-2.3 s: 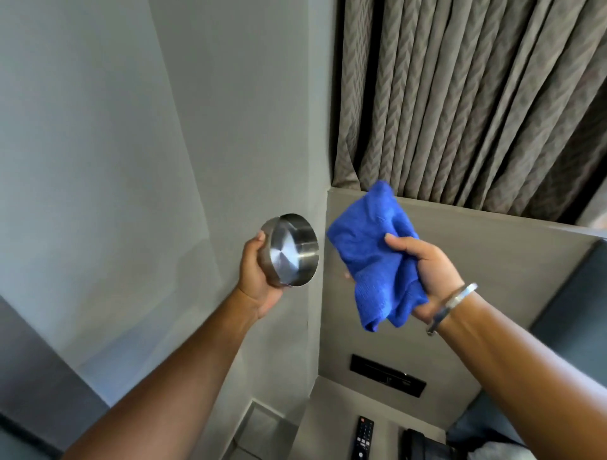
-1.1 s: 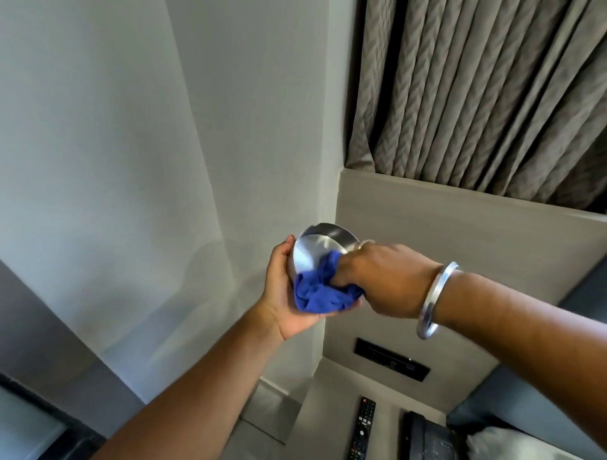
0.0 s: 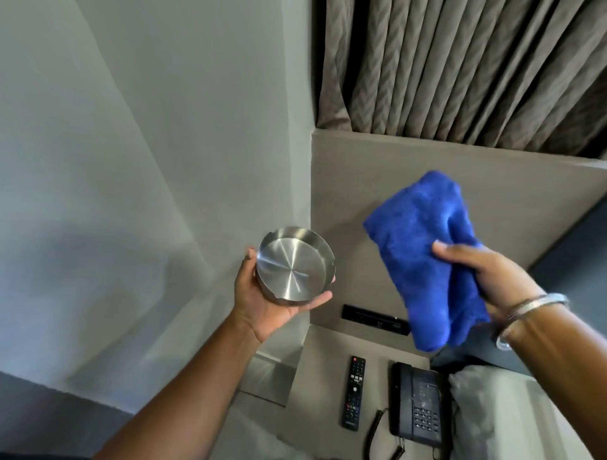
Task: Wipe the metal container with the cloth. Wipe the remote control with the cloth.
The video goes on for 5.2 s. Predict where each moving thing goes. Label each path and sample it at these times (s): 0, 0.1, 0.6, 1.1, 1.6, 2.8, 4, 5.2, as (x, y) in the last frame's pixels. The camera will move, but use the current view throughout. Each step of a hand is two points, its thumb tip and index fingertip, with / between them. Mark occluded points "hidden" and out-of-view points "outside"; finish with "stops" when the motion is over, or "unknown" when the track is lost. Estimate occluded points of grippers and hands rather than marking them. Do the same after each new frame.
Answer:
blue cloth: (429, 258) (418, 293) (394, 387) (397, 406) (412, 412) (318, 241) (316, 219) (271, 333)
round metal container: (295, 266) (303, 275) (323, 355) (325, 376) (334, 374) (316, 390) stops
black remote control: (354, 392) (354, 392) (354, 392) (354, 392) (354, 392) (316, 306) (223, 290) (251, 309)
left hand: (262, 247)/(302, 243) (276, 266)/(300, 257) (303, 355)/(306, 359) (304, 375)/(306, 378) (319, 366)/(305, 368) (315, 245)/(331, 247) (194, 180)/(252, 182) (219, 216)/(264, 221)
right hand: (434, 247)/(417, 236) (420, 280)/(410, 262) (404, 376)/(392, 373) (408, 396)/(394, 394) (424, 404)/(408, 399) (341, 276)/(323, 253) (305, 212)/(317, 204) (297, 346)/(265, 348)

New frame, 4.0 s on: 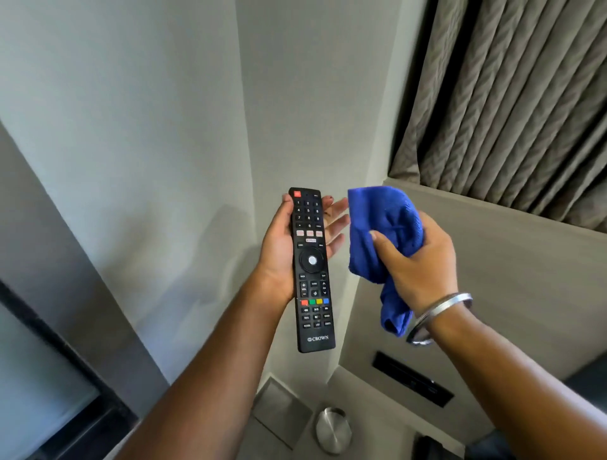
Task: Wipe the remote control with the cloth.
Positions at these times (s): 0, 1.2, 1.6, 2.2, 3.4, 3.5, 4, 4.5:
blue cloth: (383, 242) (327, 325) (326, 299) (345, 297) (338, 379) (351, 372) (345, 360) (355, 250)
black remote control: (312, 270) (321, 297) (330, 299) (322, 300) (317, 319) (315, 320) (319, 316) (336, 327)
left hand: (295, 196)/(336, 206) (301, 228)/(335, 240) (313, 229)/(343, 243) (308, 229)/(346, 241) (296, 255)/(330, 266) (298, 257)/(331, 268) (301, 254)/(334, 262) (325, 255)/(360, 260)
right hand: (375, 234)/(387, 230) (346, 342)/(320, 336) (340, 315)/(315, 295) (357, 312)/(337, 294) (358, 394)/(340, 388) (368, 378)/(348, 370) (359, 379)/(336, 360) (358, 263)/(353, 250)

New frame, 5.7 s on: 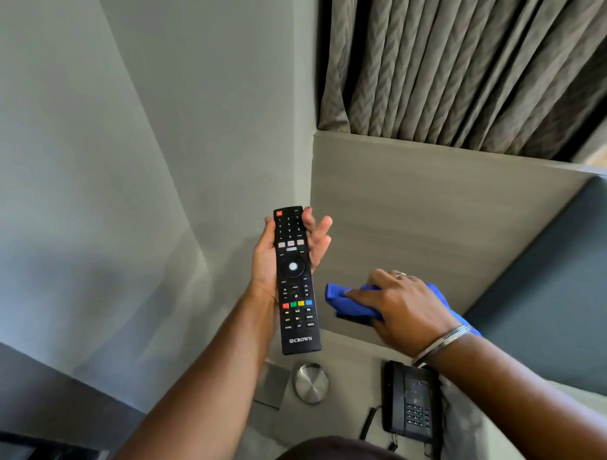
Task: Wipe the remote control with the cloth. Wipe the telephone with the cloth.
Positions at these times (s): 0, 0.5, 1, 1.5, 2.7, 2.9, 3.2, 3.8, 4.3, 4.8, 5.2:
blue cloth: (360, 303) (310, 270) (328, 320) (407, 360) (416, 385) (418, 369) (418, 401) (420, 397) (427, 386) (419, 408) (417, 413)
black remote control: (295, 279) (308, 277) (325, 301) (350, 341) (364, 363) stops
left hand: (277, 211)/(318, 211) (290, 212)/(327, 217) (314, 246)/(341, 256) (362, 299)/(370, 309) (406, 358)/(402, 359) (405, 358)/(398, 369) (404, 356)/(396, 371) (405, 355)/(396, 372) (404, 355)/(395, 371) (406, 355)/(397, 372) (408, 358)/(398, 372)
right hand: (366, 311)/(342, 290) (319, 291)/(305, 269) (337, 344)/(323, 326) (411, 370)/(404, 338) (411, 400)/(418, 383) (405, 378)/(410, 364) (411, 420)/(417, 404) (410, 420)/(413, 396) (423, 404)/(425, 384) (418, 441)/(411, 410) (425, 452)/(416, 421)

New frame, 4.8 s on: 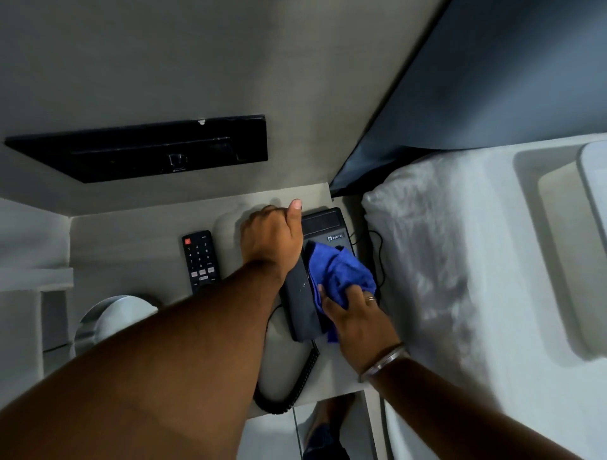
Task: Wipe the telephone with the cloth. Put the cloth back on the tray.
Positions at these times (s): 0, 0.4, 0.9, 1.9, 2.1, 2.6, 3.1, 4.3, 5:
blue cloth: (339, 275) (336, 282) (376, 293) (362, 280) (334, 261) (337, 259) (316, 305) (343, 253) outside
left hand: (294, 198)/(287, 234) (301, 201)/(288, 234) (302, 201)/(289, 235) (302, 202)/(289, 234) (303, 200)/(289, 237) (295, 203)/(287, 228) (296, 201)/(288, 222) (245, 221)/(283, 238) outside
right hand: (345, 328)/(325, 286) (359, 338)/(337, 297) (372, 352)/(361, 309) (368, 329)/(348, 289) (337, 311)/(317, 276) (337, 302)/(320, 267) (331, 366)/(307, 320) (352, 209)/(323, 213) outside

